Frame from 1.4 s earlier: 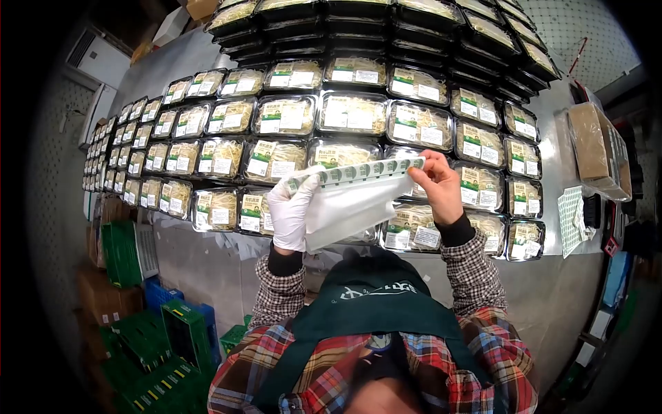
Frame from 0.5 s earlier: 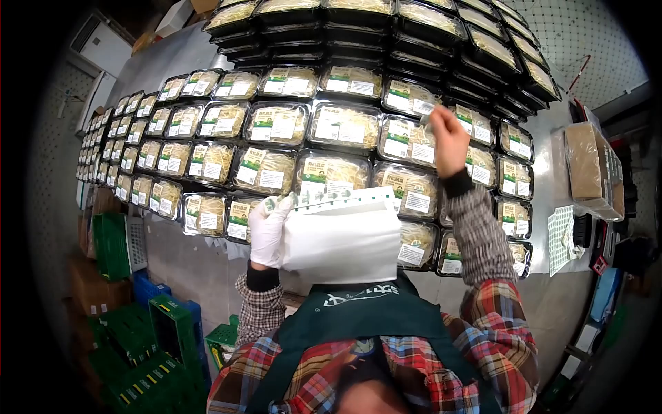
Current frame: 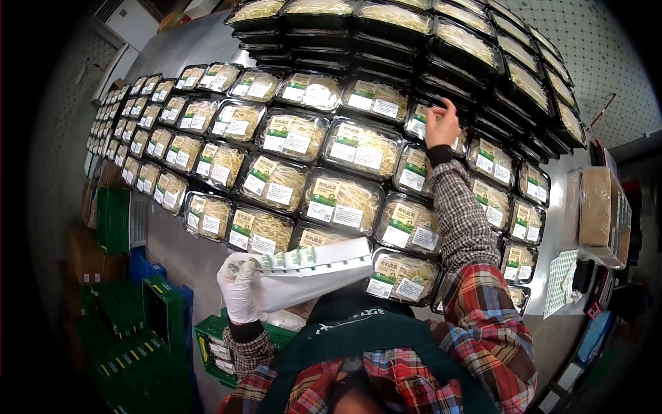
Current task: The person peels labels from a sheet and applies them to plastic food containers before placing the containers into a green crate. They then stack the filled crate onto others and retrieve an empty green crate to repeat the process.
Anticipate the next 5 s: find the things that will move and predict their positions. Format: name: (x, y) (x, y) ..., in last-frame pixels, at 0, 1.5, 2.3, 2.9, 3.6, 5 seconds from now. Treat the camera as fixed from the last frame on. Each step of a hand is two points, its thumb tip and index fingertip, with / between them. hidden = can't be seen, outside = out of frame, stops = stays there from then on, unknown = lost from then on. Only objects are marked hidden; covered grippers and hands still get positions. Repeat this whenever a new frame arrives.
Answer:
nearly empty white label backing sheet: (308, 273) (219, 282) (214, 288) (225, 289) (230, 292) (233, 287)
left hand: (253, 260)/(254, 259) (215, 261)/(217, 257) (185, 265)/(190, 261) (198, 267)/(204, 264) (205, 269)/(210, 266) (205, 257)/(211, 259)
right hand: (431, 111)/(444, 99) (241, 277)/(236, 265) (369, 219)/(378, 202) (370, 222)/(386, 205) (358, 248)/(384, 242) (261, 194)/(273, 179)

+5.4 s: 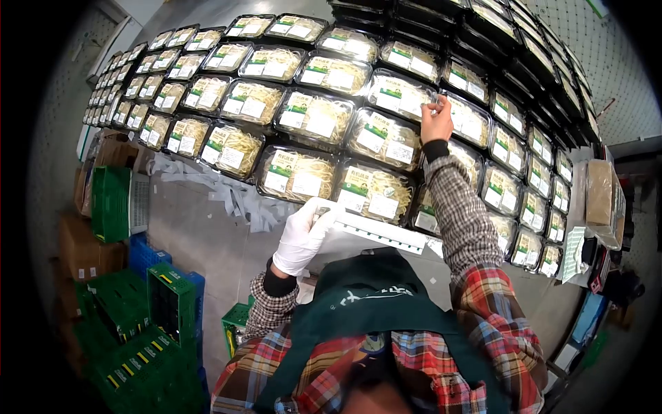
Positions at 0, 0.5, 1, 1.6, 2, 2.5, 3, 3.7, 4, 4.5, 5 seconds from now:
nearly empty white label backing sheet: (372, 236) (392, 199) (385, 178) (317, 236) (317, 260) hidden hidden hidden hidden (267, 253) (267, 253)
full sheet of green labels: (572, 255) (572, 255) (572, 255) (572, 255) (572, 255) (572, 255) (572, 255) (555, 270) (557, 283) (533, 286) (447, 313)
left hand: (332, 214)/(336, 208) (357, 182)/(355, 176) (360, 162)/(356, 159) (282, 239)/(279, 234) (283, 255)/(286, 247) (324, 254)/(323, 251) (470, 291)/(467, 288) (568, 268)/(567, 265) (566, 292)/(564, 288) (548, 310)/(552, 296) (427, 365)/(429, 363)
right hand: (425, 108)/(437, 97) (436, 57)/(436, 61) (368, 133)/(364, 127) (364, 39)/(369, 41) (371, 93)/(368, 83) (538, 277)/(536, 277) (563, 282)/(559, 283) (566, 300)/(563, 305) (587, 288)/(583, 282) (574, 288)/(571, 287) (509, 312)/(501, 313)

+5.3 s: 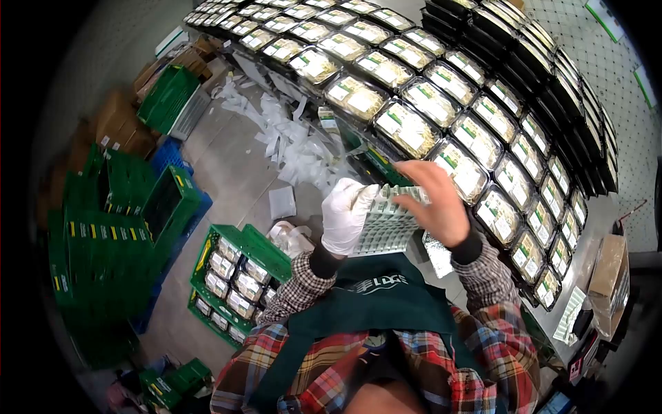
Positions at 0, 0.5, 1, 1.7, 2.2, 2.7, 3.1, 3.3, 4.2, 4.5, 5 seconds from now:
full sheet of green labels: (389, 219) (408, 142) (352, 106) (275, 47) (284, 33) (272, 35) (254, 41) (247, 46) (256, 58) (262, 56) (248, 69)
left hand: (371, 188)/(369, 191) (362, 131)/(367, 125) (328, 80)/(337, 71) (248, 28)/(256, 27) (257, 14)/(263, 20) (248, 18)/(254, 21) (233, 22)/(239, 23) (227, 26)/(234, 27) (226, 26)/(232, 26) (227, 30)/(231, 32) (241, 44)/(241, 48)
right hand: (404, 193)/(407, 168) (374, 116)/(366, 102) (359, 71)/(358, 63) (387, 72)/(405, 68) (419, 52)/(420, 58) (366, 73)/(370, 84) (350, 96)/(349, 104) (348, 89)/(347, 96) (259, 36)/(263, 40) (258, 36)/(270, 27) (246, 42)/(247, 37)

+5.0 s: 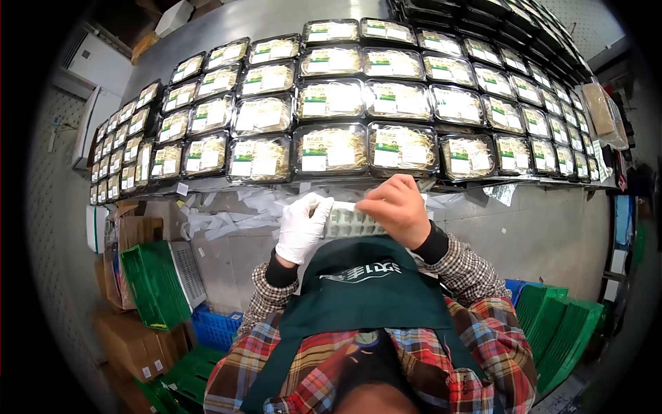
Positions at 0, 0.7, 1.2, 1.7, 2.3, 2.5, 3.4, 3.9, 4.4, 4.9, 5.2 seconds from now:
full sheet of green labels: (352, 219) (353, 174) (361, 159) (351, 109) (366, 114) (364, 119) (340, 143) (311, 157) (312, 144) (265, 141) (216, 150)
left hand: (326, 201)/(328, 205) (312, 170)/(317, 165) (316, 156)/(320, 152) (300, 115)/(299, 109) (352, 98)/(345, 77) (347, 99)/(346, 97) (314, 140)/(315, 142) (289, 161)/(288, 162) (292, 149)/(290, 148) (245, 147)/(246, 146) (202, 155)/(202, 152)
right hand: (374, 200)/(368, 193) (386, 133)/(387, 117) (418, 87)/(422, 83) (407, 60)/(415, 59) (382, 84)/(383, 89) (388, 89)/(390, 88) (401, 23)/(411, 12) (394, 20)/(398, 8) (345, 18)/(354, 10) (345, 45)/(350, 50) (337, 54)/(342, 50)

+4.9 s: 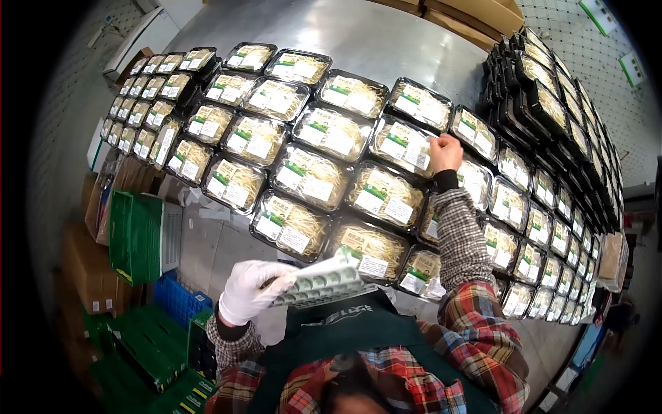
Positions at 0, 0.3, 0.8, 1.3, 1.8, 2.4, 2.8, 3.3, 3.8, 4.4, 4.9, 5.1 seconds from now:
full sheet of green labels: (319, 282) (257, 259) (207, 262) (219, 268) (234, 275) (227, 304) (246, 300) (204, 269) (169, 221) (139, 205) (136, 206) (138, 197)
left hand: (295, 280)/(294, 273) (238, 252)/(238, 244) (197, 250)/(201, 249) (210, 262)/(210, 252) (224, 263)/(225, 258) (226, 293)/(225, 285) (242, 289)/(240, 286) (197, 263)/(196, 257) (163, 220)/(162, 215) (126, 197)/(132, 184) (129, 187)/(132, 182) (134, 183)/(139, 175)
right hand: (432, 138)/(434, 145) (421, 149)/(428, 146) (288, 220)/(287, 217) (409, 200)/(413, 203) (265, 270)/(269, 242) (254, 304)/(244, 298) (355, 277)/(368, 269) (306, 234)/(327, 224) (320, 178)/(329, 181) (156, 212)/(158, 210) (144, 203)/(149, 187) (145, 197)/(143, 180)

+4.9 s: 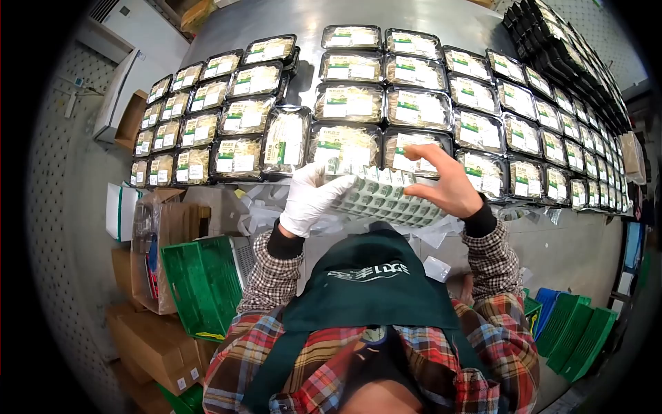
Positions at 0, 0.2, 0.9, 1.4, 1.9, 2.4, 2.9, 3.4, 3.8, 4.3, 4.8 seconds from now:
full sheet of green labels: (383, 197) (383, 182) (414, 148) (411, 143) (391, 113) (339, 127) (335, 154) (347, 174) (321, 183) (294, 205) (274, 185)
left hand: (351, 177)/(351, 169) (361, 168)/(360, 155) (374, 135)/(371, 126) (362, 139)/(362, 131) (345, 99)/(347, 96) (318, 105)/(324, 109) (292, 131)/(305, 133) (299, 165)/(311, 162) (294, 158)/(302, 154) (291, 186)/(290, 182) (246, 176)/(250, 164)
right hand: (409, 183)/(410, 160) (405, 175)/(399, 152) (486, 89)/(492, 74) (478, 61)/(485, 52) (426, 39)/(431, 33) (339, 110)/(333, 94) (426, 66)/(434, 52) (432, 106)/(443, 93) (430, 149)/(436, 149) (326, 135)/(329, 132) (365, 142)/(372, 140)

